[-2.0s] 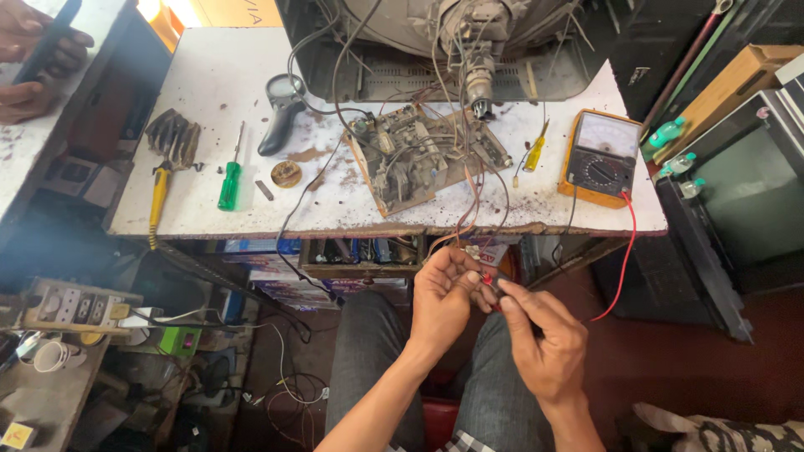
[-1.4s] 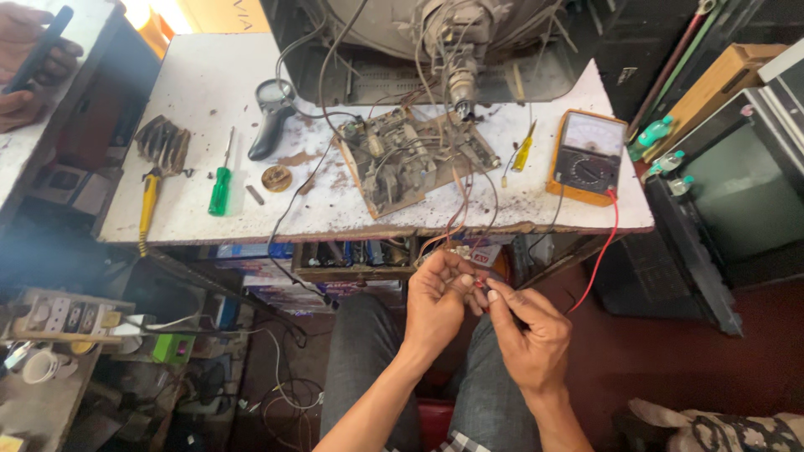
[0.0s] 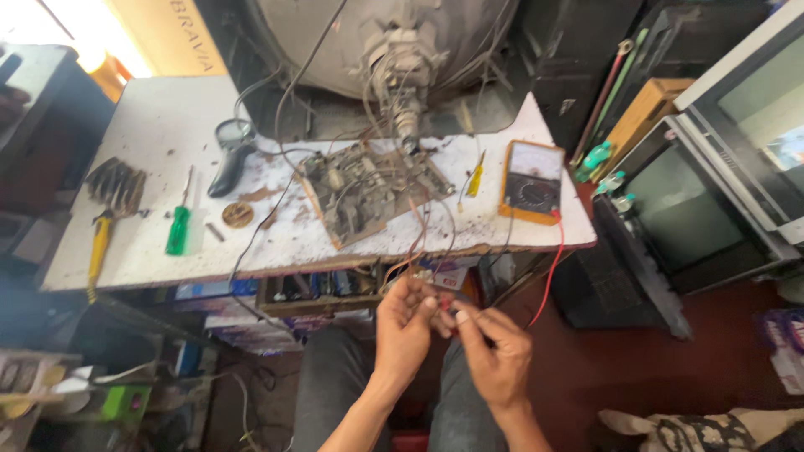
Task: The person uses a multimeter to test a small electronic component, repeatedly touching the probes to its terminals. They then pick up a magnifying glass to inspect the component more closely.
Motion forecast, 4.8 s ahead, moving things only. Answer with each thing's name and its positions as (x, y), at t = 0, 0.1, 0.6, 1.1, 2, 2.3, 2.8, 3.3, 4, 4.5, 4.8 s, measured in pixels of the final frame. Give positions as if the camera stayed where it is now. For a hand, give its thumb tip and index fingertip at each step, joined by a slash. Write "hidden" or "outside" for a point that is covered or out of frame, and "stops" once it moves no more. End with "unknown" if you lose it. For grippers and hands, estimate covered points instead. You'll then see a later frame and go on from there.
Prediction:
red multimeter probe: (446, 304) (447, 303) (447, 300) (451, 304) (444, 305) (443, 307) (447, 304) (431, 313) (451, 317) (471, 308) (468, 310)
black multimeter probe: (456, 310) (461, 310) (474, 305) (459, 309) (452, 310) (451, 312) (465, 306) (540, 264) (457, 341) (444, 309) (444, 308)
small electronic component: (437, 299) (437, 298) (440, 293) (444, 299) (438, 301) (437, 303) (426, 301) (414, 299) (431, 300) stops
left hand: (434, 298)/(434, 293) (435, 297)/(434, 292) (436, 290)/(436, 286) (440, 297)/(441, 292) (435, 298)/(437, 296) (436, 301)/(437, 298) (432, 294)/(432, 289) (411, 293)/(411, 291) (427, 297)/(429, 294) stops
right hand: (464, 313)/(460, 298) (472, 312)/(468, 299) (483, 307)/(478, 294) (466, 312)/(465, 293) (460, 313)/(458, 293) (458, 315)/(459, 296) (478, 302)/(469, 299) (541, 270)/(536, 250) (441, 350)/(432, 304) (457, 316)/(461, 303) (456, 313)/(457, 300)

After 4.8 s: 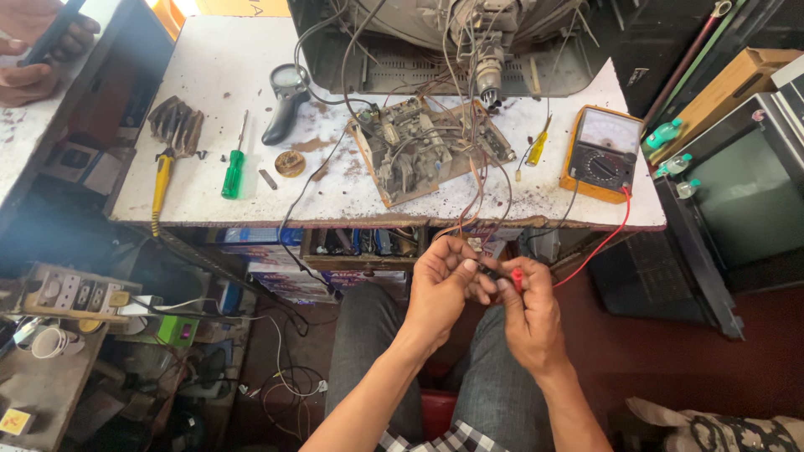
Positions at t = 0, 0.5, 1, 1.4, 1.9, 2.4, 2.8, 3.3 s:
red multimeter probe: (518, 279) (512, 271) (498, 269) (497, 271) (495, 270) (496, 273) (496, 271) (523, 276)
right hand: (504, 280)/(507, 267) (520, 278)/(511, 264) (507, 278)/(499, 254) (507, 282)/(501, 257) (504, 278)/(498, 255) (503, 281)/(498, 256) (505, 280)/(499, 257) (511, 274)/(513, 245)

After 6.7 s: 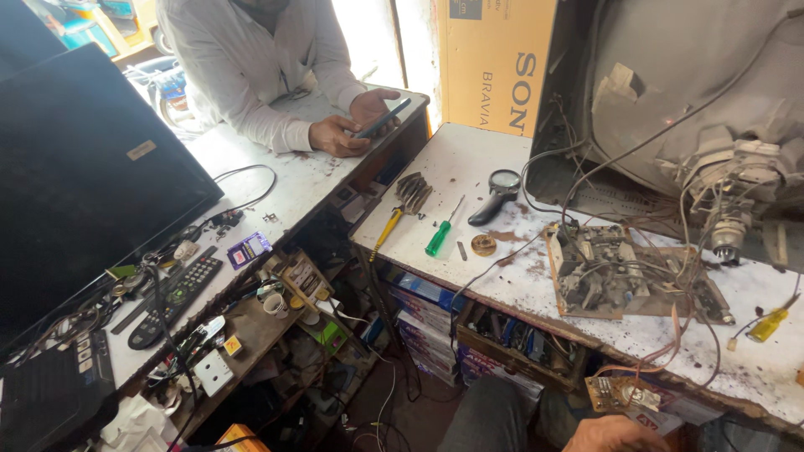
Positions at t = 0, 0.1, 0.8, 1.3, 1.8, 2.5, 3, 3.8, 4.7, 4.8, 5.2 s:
black multimeter probe: hidden hidden hidden (691, 451) (691, 445) outside (691, 446) (692, 445) outside stops
small electronic component: hidden hidden hidden (681, 435) (684, 434) (692, 443) (685, 438) (687, 436) (709, 447) stops
left hand: (653, 451)/(657, 446) outside/(656, 446) (646, 421)/(647, 419) (675, 423)/(675, 424) (678, 429)/(681, 425) (691, 437)/(693, 434) (681, 431)/(682, 429) (685, 431)/(688, 432) (704, 442)/(710, 446) (706, 445)/(711, 447) (701, 442)/(706, 442)
right hand: (615, 427)/(623, 416) (618, 429)/(627, 417) outside outside outside outside outside/(724, 449) outside/(724, 448) outside stops

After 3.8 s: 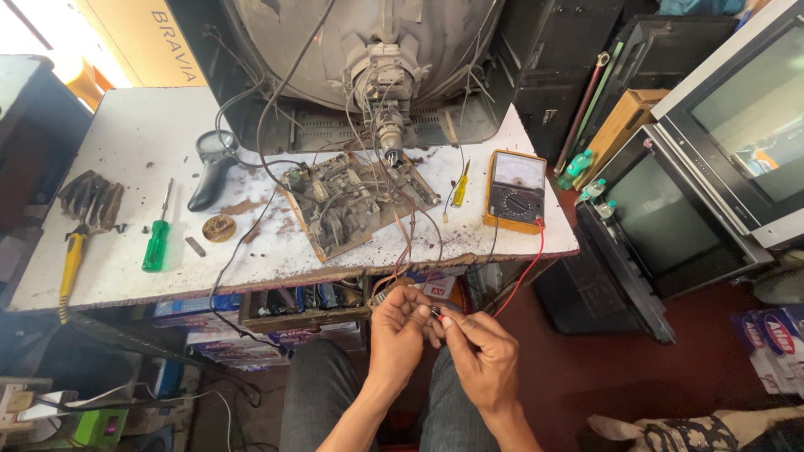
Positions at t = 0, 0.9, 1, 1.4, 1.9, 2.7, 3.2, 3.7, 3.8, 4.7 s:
red multimeter probe: (441, 318) (473, 323) (473, 324) (472, 324) (478, 312) (476, 316) (459, 318) (453, 315) stops
black multimeter probe: (435, 311) (447, 309) (447, 310) (445, 311) (450, 308) (452, 311) (450, 311) (446, 311) stops
right hand: (449, 322)/(446, 305) (453, 312)/(457, 300) (454, 313)/(458, 299) (453, 315)/(456, 301) (480, 316)/(469, 301) (483, 317)/(466, 308) (465, 320)/(464, 301) (459, 319)/(459, 303) stops

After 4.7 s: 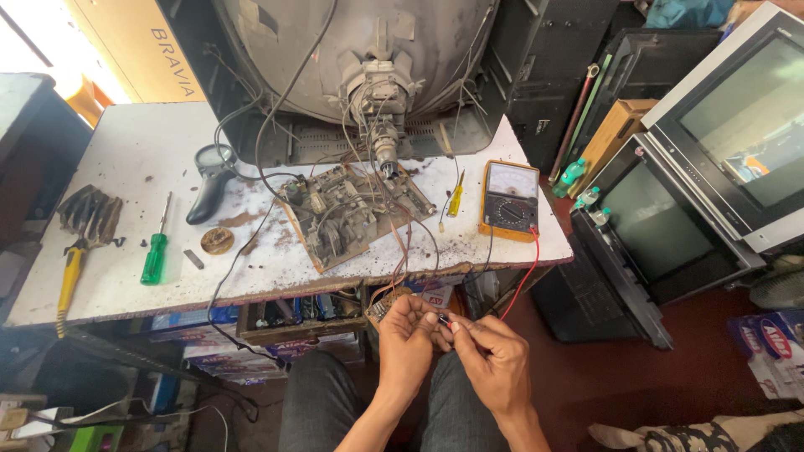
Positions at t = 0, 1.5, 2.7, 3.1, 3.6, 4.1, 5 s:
red multimeter probe: (450, 325) (480, 312) (479, 314) (476, 327) (465, 327) stops
black multimeter probe: (442, 320) (461, 322) (461, 322) (458, 319) (456, 320) stops
right hand: (457, 327)/(455, 312) (472, 328)/(471, 319) (478, 327)/(471, 317) (484, 329)/(473, 318) (471, 330)/(467, 313) stops

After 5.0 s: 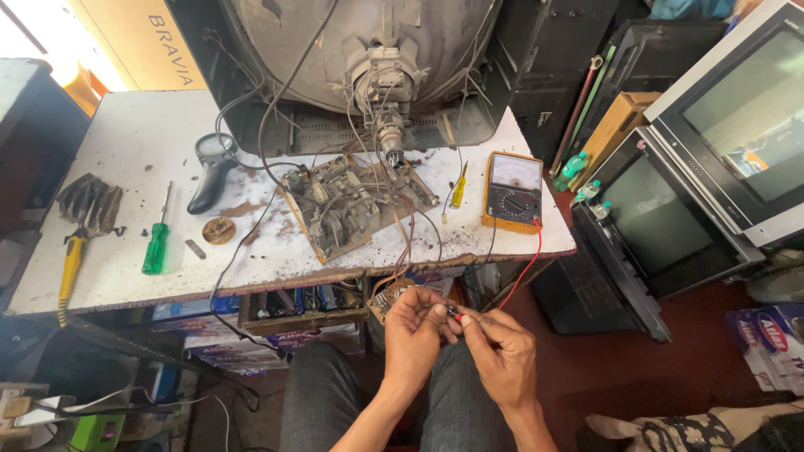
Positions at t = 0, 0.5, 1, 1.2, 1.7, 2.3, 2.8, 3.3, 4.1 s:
red multimeter probe: (459, 318) (478, 334) (464, 311) (463, 312) (464, 315) (459, 312) stops
black multimeter probe: (451, 311) (457, 309) hidden hidden hidden (469, 321) (465, 320) stops
right hand: (467, 320)/(462, 305) (484, 317)/(467, 321) (470, 314)/(462, 323) (471, 315)/(467, 329) (472, 314)/(463, 317) (480, 325)/(475, 307) (473, 324)/(470, 305) (469, 324)/(466, 307) (476, 321)/(469, 305)

